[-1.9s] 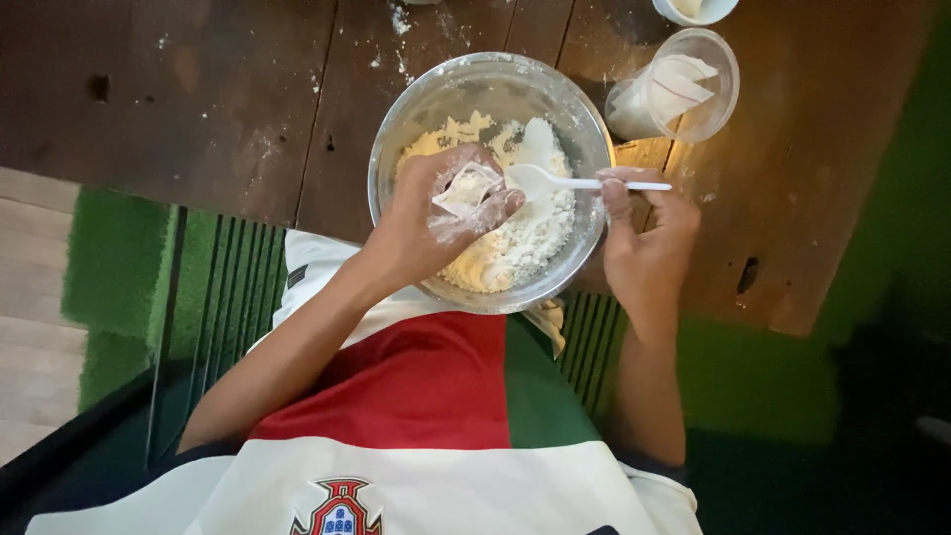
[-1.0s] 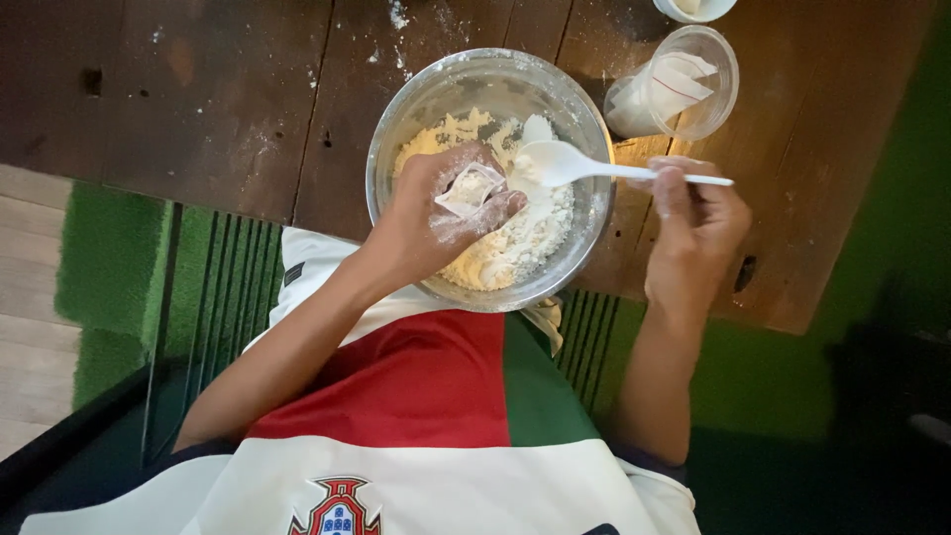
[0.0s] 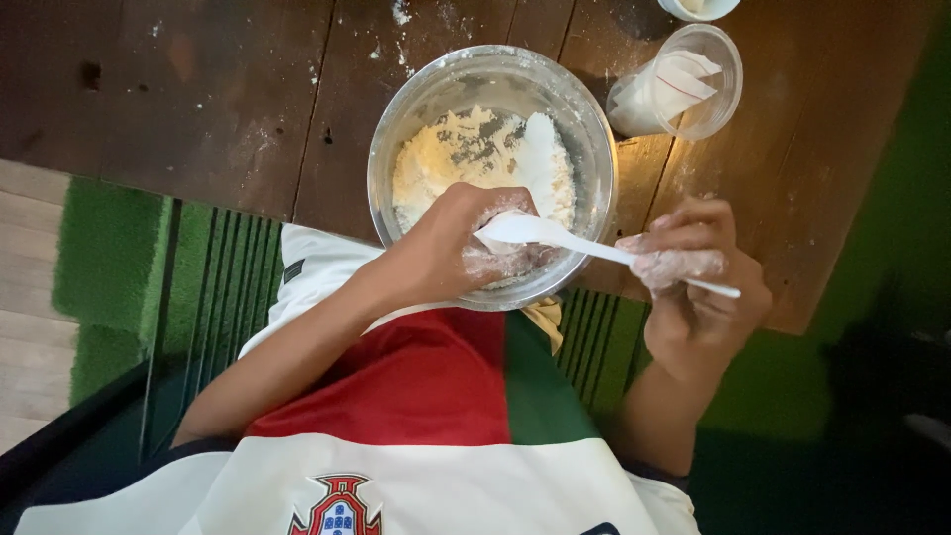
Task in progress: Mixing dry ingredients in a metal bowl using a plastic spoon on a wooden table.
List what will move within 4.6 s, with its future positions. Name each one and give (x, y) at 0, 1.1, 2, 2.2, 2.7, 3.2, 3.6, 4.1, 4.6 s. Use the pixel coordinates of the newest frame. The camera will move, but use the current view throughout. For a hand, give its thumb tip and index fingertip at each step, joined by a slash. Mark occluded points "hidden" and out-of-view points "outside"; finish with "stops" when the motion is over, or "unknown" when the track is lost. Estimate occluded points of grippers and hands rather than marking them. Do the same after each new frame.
white plastic spoon: (597, 250) (649, 207) (606, 179) (648, 181) (615, 221) (598, 250) (585, 282) (590, 306) (626, 305)
small plastic pouch of flour: (499, 239) (475, 208) (474, 201) (487, 213) (496, 230) (500, 246) (492, 249) (495, 238) (493, 237)
left hand: (530, 255)/(533, 245) (530, 218)/(505, 214) (525, 202)/(510, 203) (541, 228)/(515, 228) (537, 255)/(544, 220) (542, 274)/(540, 255) (530, 269)/(525, 259) (520, 279)/(525, 239) (507, 268)/(513, 233)
right hand: (647, 261)/(638, 275) (692, 221)/(688, 215) (644, 172)/(623, 174) (711, 188)/(694, 189) (673, 227)/(668, 237) (653, 261)/(645, 265) (630, 308)/(618, 320) (633, 333)/(610, 342) (670, 344)/(663, 347)

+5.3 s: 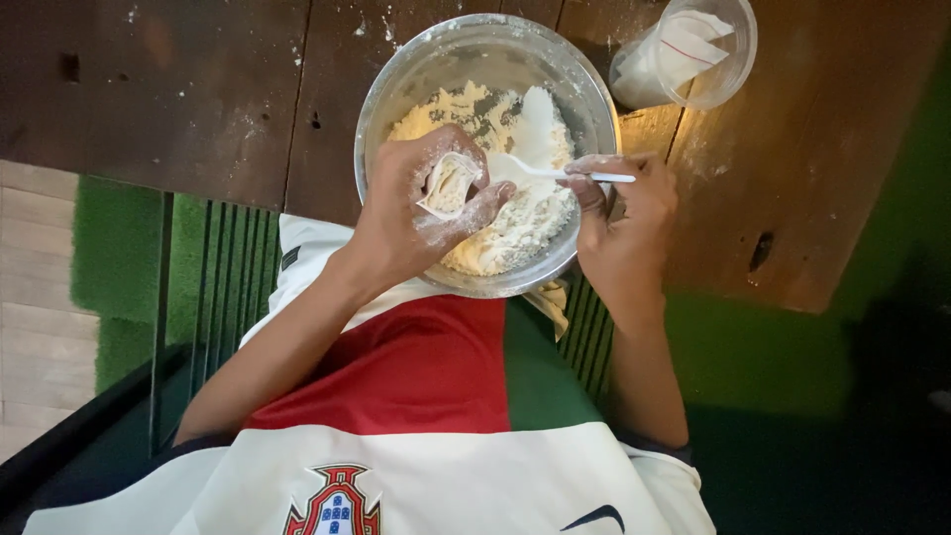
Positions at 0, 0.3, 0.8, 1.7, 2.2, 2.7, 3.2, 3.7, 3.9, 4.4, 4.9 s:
white plastic spoon: (556, 174) (596, 160) (628, 214) (597, 280) (665, 246) (554, 182) (634, 170) (620, 228) (601, 242) (600, 271) (580, 296)
small plastic pouch of flour: (450, 184) (456, 188) (494, 228) (484, 239) (474, 222) (441, 185) (456, 199) (494, 234) (490, 240) (484, 233) (493, 230)
left hand: (512, 187)/(484, 187) (517, 192)/(487, 187) (535, 256)/(511, 230) (542, 284)/(525, 260) (521, 259)/(512, 244) (508, 199)/(474, 196) (522, 221)/(487, 217) (549, 260)/(534, 250) (545, 264)/(518, 260) (527, 260)/(525, 232) (509, 264)/(521, 237)
right hand: (574, 172)/(572, 168) (640, 160)/(632, 159) (695, 216)/(688, 231) (653, 307)/(642, 315) (712, 282)/(741, 282) (580, 181)/(576, 176) (696, 167)/(684, 172) (671, 234)/(681, 242) (656, 251)/(656, 259) (649, 294)/(642, 302) (624, 313)/(592, 336)

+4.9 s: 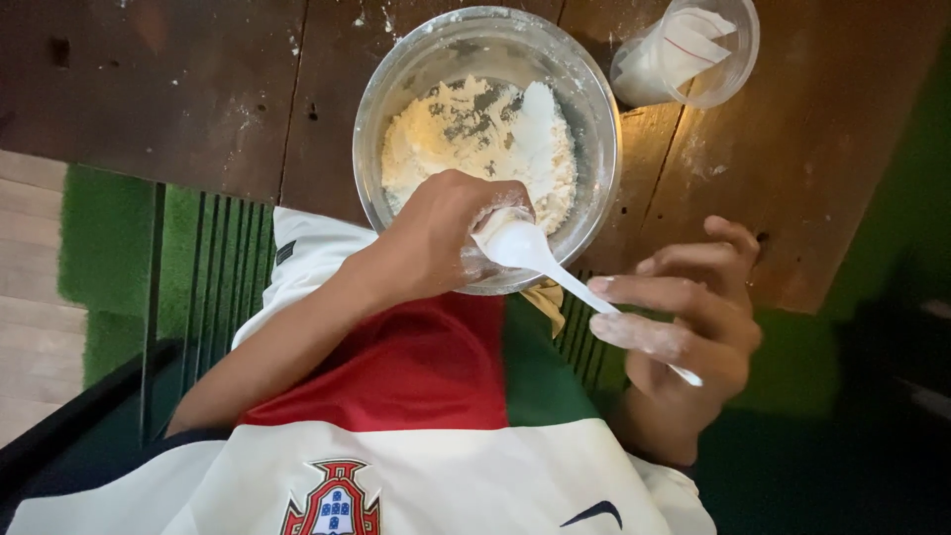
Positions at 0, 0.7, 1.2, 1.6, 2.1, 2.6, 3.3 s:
white plastic spoon: (582, 293) (619, 189) (576, 175) (652, 171) (614, 233) (590, 259) (566, 180)
small plastic pouch of flour: (493, 226) (456, 195) (457, 192) (475, 204) (492, 236) (488, 228) (456, 191)
left hand: (509, 260)/(522, 233) (519, 200)/(492, 190) (521, 197)/(495, 191) (538, 224)/(503, 226) (546, 268)/(536, 256) (545, 268)/(536, 250) (518, 208)/(488, 206)
right hand: (627, 309)/(594, 333) (650, 194)/(639, 191) (612, 169)/(599, 167) (716, 171)/(703, 178) (676, 246)/(657, 246) (653, 286)/(624, 300) (591, 169)/(583, 176)

